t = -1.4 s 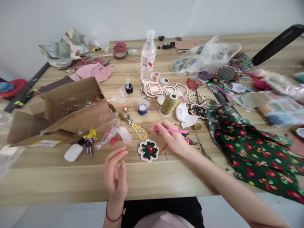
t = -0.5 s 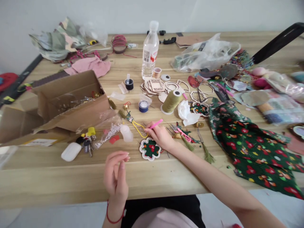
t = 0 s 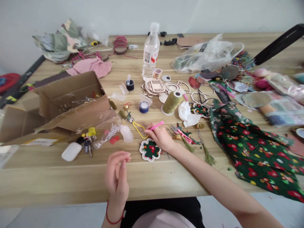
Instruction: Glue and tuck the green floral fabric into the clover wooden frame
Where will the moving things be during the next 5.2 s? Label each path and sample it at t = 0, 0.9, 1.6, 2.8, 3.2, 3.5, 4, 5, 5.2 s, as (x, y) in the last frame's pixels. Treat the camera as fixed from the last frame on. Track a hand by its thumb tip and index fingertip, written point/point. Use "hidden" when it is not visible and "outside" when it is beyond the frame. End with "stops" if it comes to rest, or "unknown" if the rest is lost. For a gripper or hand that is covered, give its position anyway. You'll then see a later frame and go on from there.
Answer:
pink pen-shaped craft tool: (156, 126) (154, 124) (155, 125) (178, 146) (166, 171) (168, 171) (167, 178) (164, 179) (164, 180)
translucent white glue bottle: (127, 134) (127, 134) (127, 134) (112, 136) (104, 145) (104, 143) (103, 144) (105, 142) (105, 142)
left hand: (123, 161)/(129, 158) (124, 160)/(130, 157) (124, 158)/(128, 155) (124, 131)/(130, 136) (128, 140)/(131, 141) (124, 142)/(132, 143) (121, 152)/(125, 147) (127, 150)/(126, 144) (129, 151)/(127, 144)
right hand: (145, 130)/(145, 133) (145, 129)/(146, 133) (144, 129)/(146, 133) (164, 141)/(158, 138) (155, 160)/(148, 159) (156, 162)/(148, 161) (157, 172)/(146, 170) (156, 175)/(145, 174) (156, 177)/(145, 175)

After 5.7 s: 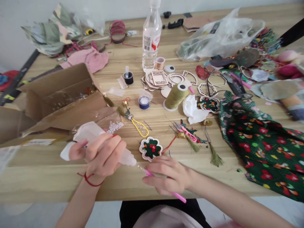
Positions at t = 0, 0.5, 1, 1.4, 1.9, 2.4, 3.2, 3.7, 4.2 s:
left hand: (125, 148)/(125, 144) (128, 152)/(126, 141) (132, 156)/(128, 139) (130, 148)/(128, 140) (128, 151)/(128, 141) (124, 149)/(124, 140) (122, 146)/(125, 141) (121, 144)/(125, 142) (120, 144)/(125, 145)

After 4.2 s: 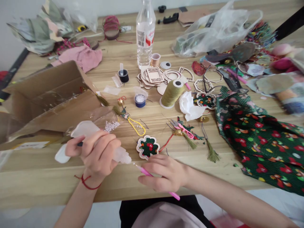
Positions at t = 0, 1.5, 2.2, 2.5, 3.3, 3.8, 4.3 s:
pink pen-shaped craft tool: (158, 182) (156, 181) (157, 180) (160, 181) (168, 162) stops
left hand: (115, 144)/(121, 145) (118, 146)/(122, 145) (121, 147)/(123, 143) (119, 148)/(124, 143) (116, 145)/(125, 143) (118, 145)/(125, 143) (119, 145)/(125, 143)
right hand: (149, 179)/(141, 178) (147, 177)/(139, 178) (148, 176)/(139, 176) (151, 178)/(142, 179) (166, 163)/(154, 172) stops

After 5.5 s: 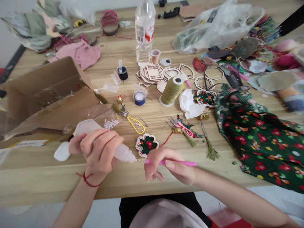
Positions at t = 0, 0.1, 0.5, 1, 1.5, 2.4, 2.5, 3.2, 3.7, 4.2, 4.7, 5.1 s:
pink pen-shaped craft tool: (168, 163) (168, 163) (167, 163) (182, 143) (172, 163) (155, 150) (156, 150) (163, 155) (161, 155) (160, 155) (164, 146) (165, 134)
left hand: (118, 145)/(124, 139) (120, 146)/(123, 139) (121, 145)/(122, 139) (113, 144)/(121, 136) (112, 141)/(120, 134) (110, 140)/(119, 134) (111, 140)/(119, 134) (111, 142)/(119, 134) (110, 141)/(119, 134) (110, 140)/(119, 134) (110, 140)/(118, 133) (109, 135)/(117, 129)
right hand: (167, 164)/(154, 173) (166, 164)/(154, 173) (166, 166)/(152, 173) (175, 138)/(167, 136) (160, 144)/(158, 152) (143, 154)/(144, 140) (146, 155)/(143, 141) (155, 144)/(152, 150) (154, 143)/(152, 151) (152, 143)/(150, 150) (155, 135)/(150, 138) (154, 130)/(150, 127)

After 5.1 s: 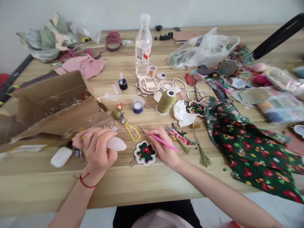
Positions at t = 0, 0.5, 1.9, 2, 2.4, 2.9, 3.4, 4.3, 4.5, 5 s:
pink pen-shaped craft tool: (161, 141) (160, 131) (158, 131) (158, 132) (159, 132) (158, 131) (157, 130) (155, 128) (147, 124) (145, 125)
right hand: (151, 137)/(147, 135) (149, 132)/(145, 133) (148, 133)/(144, 133) (148, 133)/(144, 134) (148, 134)/(144, 134) (147, 134)/(143, 134) (147, 133)/(144, 133) (145, 133)/(142, 134) (140, 130)/(138, 132) (139, 131)/(137, 133)

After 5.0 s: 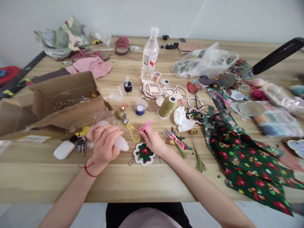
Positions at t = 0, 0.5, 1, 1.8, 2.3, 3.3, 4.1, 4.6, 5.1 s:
pink pen-shaped craft tool: (146, 127) (147, 127) (145, 127) (147, 127) (145, 128) (150, 132) (147, 128) stops

